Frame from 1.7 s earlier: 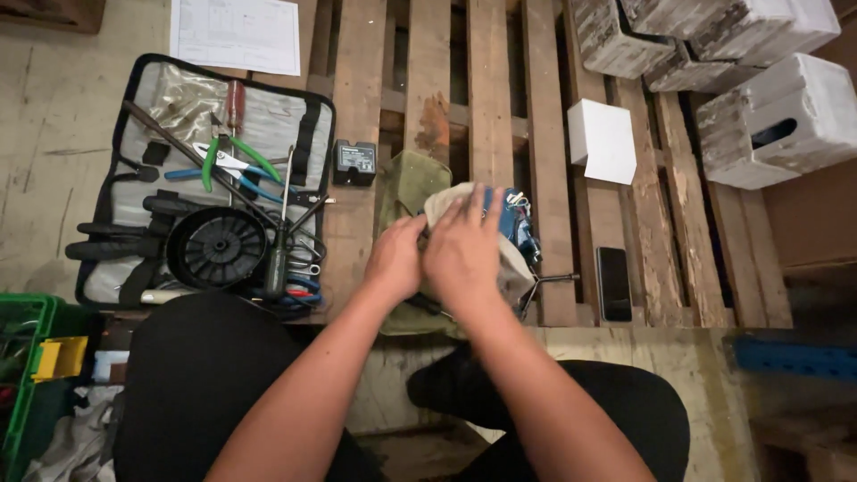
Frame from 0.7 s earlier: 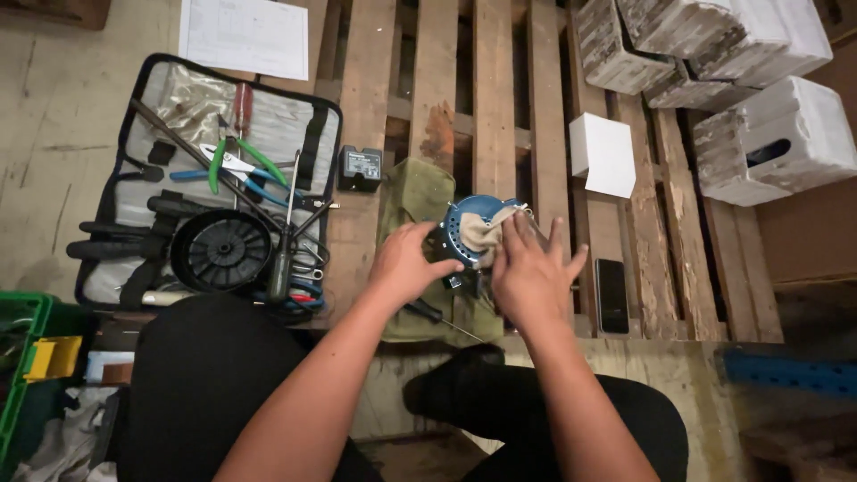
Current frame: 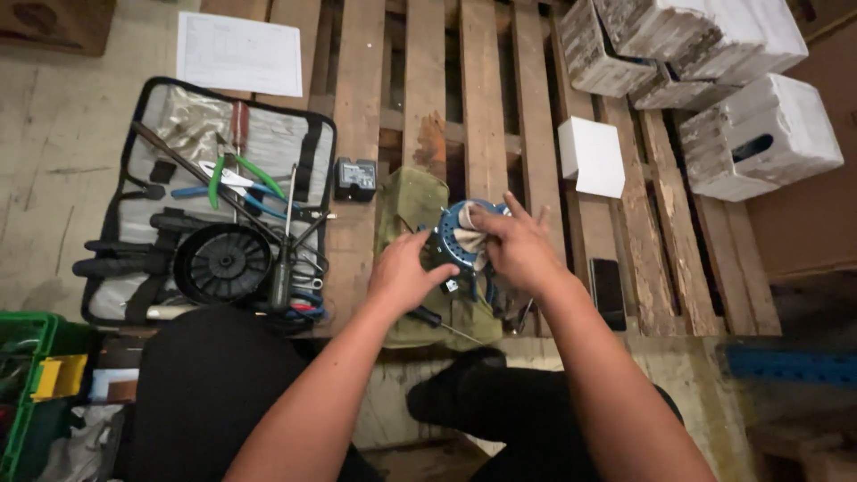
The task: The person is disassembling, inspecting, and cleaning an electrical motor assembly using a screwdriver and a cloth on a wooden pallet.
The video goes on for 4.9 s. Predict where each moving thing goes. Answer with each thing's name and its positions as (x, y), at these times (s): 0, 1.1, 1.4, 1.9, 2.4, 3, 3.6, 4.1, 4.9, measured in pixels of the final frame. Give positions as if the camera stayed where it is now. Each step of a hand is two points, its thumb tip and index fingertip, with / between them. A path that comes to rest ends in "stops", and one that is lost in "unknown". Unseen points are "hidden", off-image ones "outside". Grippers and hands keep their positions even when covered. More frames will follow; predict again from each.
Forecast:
beige cleaning cloth: (471, 233) (460, 218) (465, 211) (500, 239) (497, 243) (495, 252) (463, 252) (447, 237) (449, 222)
left hand: (453, 273)/(429, 236) (447, 271)/(429, 236) (445, 272)/(430, 235) (450, 270)/(425, 235) (465, 274)/(433, 220) (461, 272)/(435, 223) (454, 271)/(435, 225) (443, 270)/(436, 223) (435, 275)/(434, 228)
right hand: (491, 243)/(467, 224) (450, 251)/(449, 224) (448, 246)/(449, 220) (488, 269)/(489, 250) (501, 294)/(491, 252) (494, 307)/(487, 257) (476, 295)/(457, 253) (445, 264)/(448, 226) (440, 241)/(462, 207)

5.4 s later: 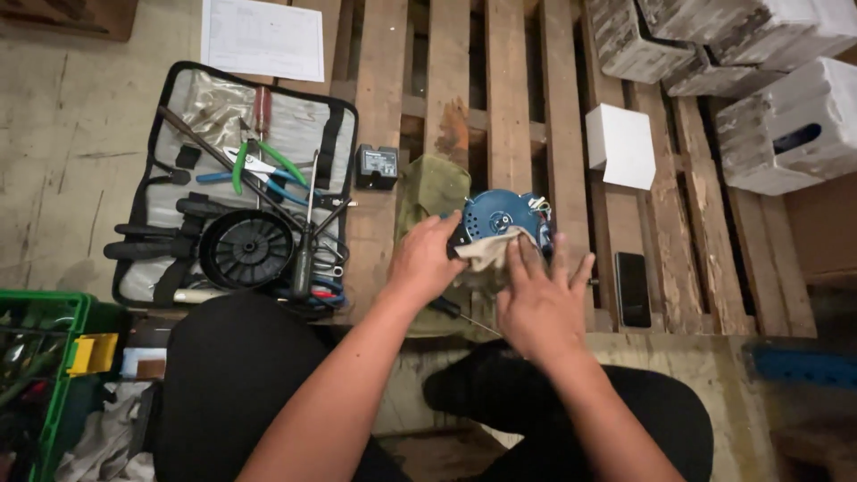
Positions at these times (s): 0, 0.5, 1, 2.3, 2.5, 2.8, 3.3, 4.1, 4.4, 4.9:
beige cleaning cloth: (493, 250) (487, 247) (485, 240) (478, 218) (484, 207) (487, 199) (488, 226) (624, 286) (485, 230) (474, 224)
right hand: (508, 292)/(511, 247) (511, 277)/(513, 229) (514, 247)/(511, 221) (460, 261)/(472, 219) (467, 246)/(477, 209) (477, 244)/(484, 205) (478, 265)/(480, 225) (689, 255)/(674, 240) (503, 247)/(492, 225) (493, 216)/(505, 218)

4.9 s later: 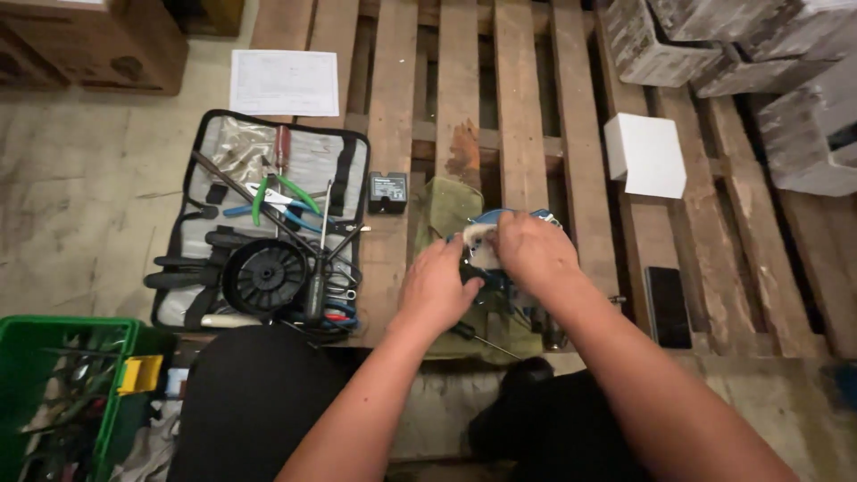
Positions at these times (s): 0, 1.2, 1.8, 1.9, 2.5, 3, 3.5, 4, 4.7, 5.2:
beige cleaning cloth: (479, 244) (399, 238) (509, 217) (509, 242) (500, 246) (504, 239) (519, 243) (539, 260) (536, 260) (530, 257)
left hand: (480, 284)/(457, 240) (417, 257)/(386, 255) (494, 205)/(480, 224) (493, 237)/(456, 252) (484, 249)/(489, 244) (503, 246)/(505, 236) (517, 237)/(501, 241) (512, 244)/(497, 239) (514, 248)/(492, 250) (505, 248)/(492, 234)
right hand: (497, 234)/(511, 236) (502, 248)/(506, 244) (553, 223)/(533, 231) (547, 249)/(545, 235) (508, 246)/(506, 237) (516, 260)/(513, 250) (539, 241)/(541, 231) (554, 236)/(556, 227) (694, 256)/(683, 241) (671, 217)/(662, 203)

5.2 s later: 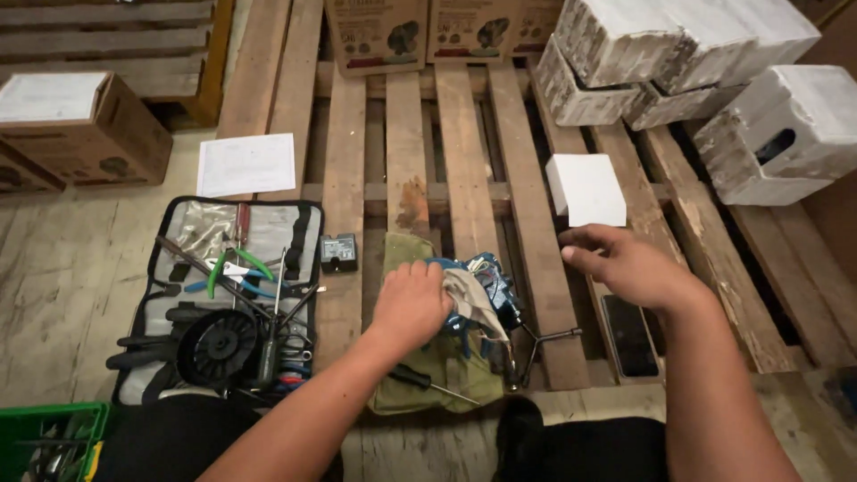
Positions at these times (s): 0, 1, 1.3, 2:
right hand: (564, 251)/(564, 238) (681, 268)/(670, 279) (687, 318)/(679, 325) (611, 348)/(639, 344)

